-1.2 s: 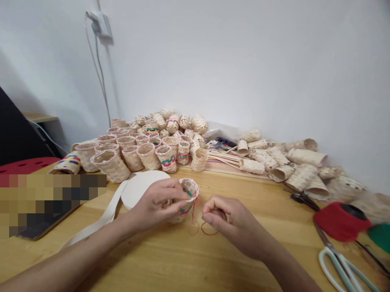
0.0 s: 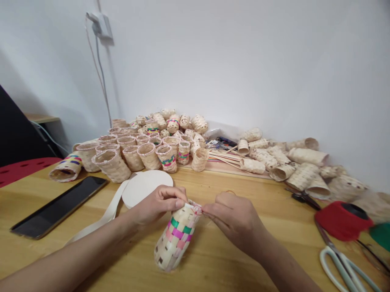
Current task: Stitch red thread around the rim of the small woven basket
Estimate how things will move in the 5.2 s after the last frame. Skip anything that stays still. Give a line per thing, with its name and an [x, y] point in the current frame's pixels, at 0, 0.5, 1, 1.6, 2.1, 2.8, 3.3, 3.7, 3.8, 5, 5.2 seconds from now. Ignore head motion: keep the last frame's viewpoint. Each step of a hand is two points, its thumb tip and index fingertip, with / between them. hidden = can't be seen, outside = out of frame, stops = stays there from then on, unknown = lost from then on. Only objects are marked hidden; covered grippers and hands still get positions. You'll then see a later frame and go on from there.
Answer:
small woven basket with green and pink bands: [177, 236] [178, 237] [177, 239] [178, 262] [176, 254] [175, 264] [173, 267] [174, 272] [175, 273] [186, 211] [187, 211]
red thread with needle: [204, 208] [207, 211] [206, 213] [224, 206] [231, 198] [214, 216] [217, 215] [221, 213] [221, 212] [212, 239] [213, 240]
left hand: [185, 205]/[185, 212] [186, 204]/[185, 211] [184, 202]/[185, 208] [189, 223]/[193, 229] [185, 217]/[189, 223] [186, 227]/[191, 233] [186, 231]/[192, 237] [185, 237]/[191, 244] [187, 241]/[192, 248] [189, 196]/[192, 199] [190, 199]/[192, 204]
right hand: [209, 211]/[204, 215] [211, 209]/[208, 212] [208, 214]/[204, 213] [202, 203]/[201, 205] [201, 219]/[206, 235] [205, 198]/[212, 208] [210, 192]/[216, 203] [217, 190]/[223, 202] [220, 188]/[225, 201] [208, 203]/[198, 202] [204, 203]/[199, 206]

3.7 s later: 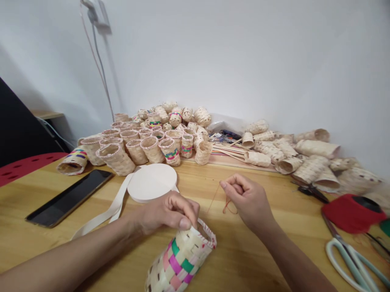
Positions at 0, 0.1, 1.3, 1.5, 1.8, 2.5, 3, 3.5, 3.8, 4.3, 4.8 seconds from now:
small woven basket with green and pink bands: [180, 260] [181, 261] [190, 203] [191, 203] [191, 204] [191, 204] [189, 188] [191, 182] [197, 190] [211, 213] [186, 236]
red thread with needle: [225, 204] [226, 204] [217, 230] [218, 231] [217, 228] [217, 227] [214, 227] [214, 224] [216, 226] [229, 213] [236, 207]
left hand: [191, 228]/[196, 234] [193, 231]/[197, 238] [194, 189]/[196, 191] [194, 191]/[197, 196] [194, 191]/[196, 196] [194, 192]/[197, 198] [196, 199]/[199, 201] [196, 197]/[199, 196] [199, 204]/[205, 201] [209, 233]/[213, 238] [193, 213]/[193, 217]
right hand: [222, 182]/[228, 194] [225, 180]/[230, 193] [212, 195]/[202, 194] [209, 195]/[203, 198] [210, 195]/[204, 197] [209, 199]/[203, 200] [207, 201]/[203, 208] [207, 200]/[205, 193] [212, 193]/[205, 191] [253, 166]/[250, 172] [254, 165]/[253, 169]

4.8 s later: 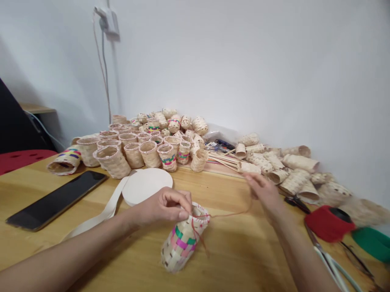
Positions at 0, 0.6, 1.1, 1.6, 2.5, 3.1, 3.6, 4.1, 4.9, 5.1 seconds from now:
small woven basket with green and pink bands: [184, 238] [182, 242] [182, 245] [182, 246] [192, 211] [191, 212] [191, 211] [189, 207] stops
red thread with needle: [229, 213] [211, 217] [208, 219] [217, 212] [204, 211] [203, 210] [230, 196] [206, 200] [202, 199] [202, 199]
left hand: [191, 216]/[190, 221] [191, 216]/[193, 221] [191, 220]/[193, 225] [191, 218]/[194, 224] [198, 215]/[200, 207] [196, 209]/[198, 215] [196, 207]/[197, 211] [192, 197]/[195, 202] stops
right hand: [247, 174]/[245, 178] [208, 198]/[212, 207] [206, 203]/[198, 208] [214, 192]/[219, 201] [205, 209]/[202, 213] [205, 210]/[202, 213] [204, 206]/[198, 205] [207, 202]/[203, 207] [205, 204]/[198, 203] [207, 204]/[198, 202]

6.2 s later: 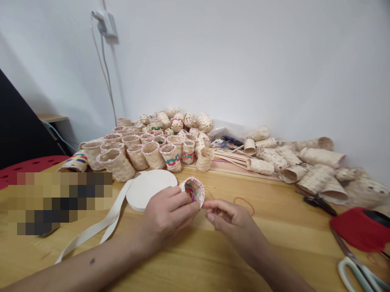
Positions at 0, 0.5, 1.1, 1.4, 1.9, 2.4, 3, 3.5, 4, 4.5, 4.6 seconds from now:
small woven basket with green and pink bands: [191, 195] [197, 202] [197, 227] [194, 266] [172, 282] [170, 279] [171, 283] [171, 277] [174, 280] [185, 253] [192, 216]
red thread with needle: [243, 204] [213, 215] [216, 209] [220, 230] [243, 226] [203, 246] [237, 218] [249, 210] [252, 206] [252, 202] [216, 209]
left hand: [196, 208]/[200, 209] [199, 215]/[206, 216] [204, 229]/[209, 236] [206, 272]/[212, 283] [194, 254]/[194, 256] [191, 245]/[191, 249] [190, 254]/[195, 256] [190, 245]/[193, 248] [193, 250]/[195, 253] [205, 237]/[207, 241] [201, 220]/[207, 223]
right hand: [207, 214]/[201, 211] [215, 207]/[207, 204] [217, 207]/[213, 221] [227, 193]/[224, 202] [299, 169]/[297, 176] [202, 250]/[196, 245] [262, 185]/[260, 186] [202, 257]/[195, 252] [204, 224]/[206, 231] [218, 208]/[220, 219] [224, 204]/[224, 215]

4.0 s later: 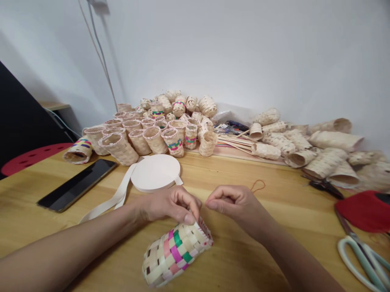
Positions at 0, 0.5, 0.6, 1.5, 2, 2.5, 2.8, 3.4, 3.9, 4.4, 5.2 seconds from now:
small woven basket with green and pink bands: [177, 251] [187, 228] [194, 196] [196, 195] [197, 196] [199, 197] [199, 196] [198, 196] [193, 179] [195, 181] [201, 186]
red thread with needle: [256, 187] [256, 182] [219, 189] [256, 186] [258, 186] [262, 185] [262, 185] [262, 185] [259, 185] [256, 186] [254, 187]
left hand: [195, 226]/[197, 229] [206, 215]/[209, 219] [203, 200]/[209, 203] [196, 183]/[199, 186] [197, 183]/[200, 187] [199, 185]/[202, 190] [198, 185]/[201, 189] [197, 185]/[202, 189] [198, 188]/[205, 188] [201, 193]/[208, 196] [205, 202]/[210, 204]
right hand: [206, 203]/[208, 210] [221, 189]/[222, 199] [226, 185]/[226, 195] [208, 206]/[205, 206] [214, 191]/[205, 184] [217, 188]/[208, 187] [217, 189]/[207, 186] [216, 189]/[206, 185] [214, 192]/[205, 193] [210, 193]/[206, 200] [214, 192]/[210, 197]

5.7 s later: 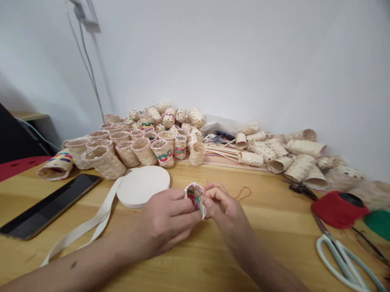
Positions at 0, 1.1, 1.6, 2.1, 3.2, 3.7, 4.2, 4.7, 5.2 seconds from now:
small woven basket with green and pink bands: [193, 200] [193, 201] [194, 205] [194, 201] [184, 198] [184, 196] [185, 199] [188, 206] [191, 209]
red thread with needle: [241, 195] [210, 221] [209, 226] [209, 225] [197, 227] [202, 222] [203, 224] [200, 225] [201, 231]
large scissors with pale handles: [335, 247] [335, 247] [335, 247] [335, 247] [335, 247] [332, 249] [295, 257] [226, 274] hidden
right hand: [204, 199]/[202, 209] [217, 184]/[215, 179] [210, 194]/[214, 207] [206, 199]/[204, 191] [208, 198]/[199, 184] [323, 247]/[317, 241] unknown

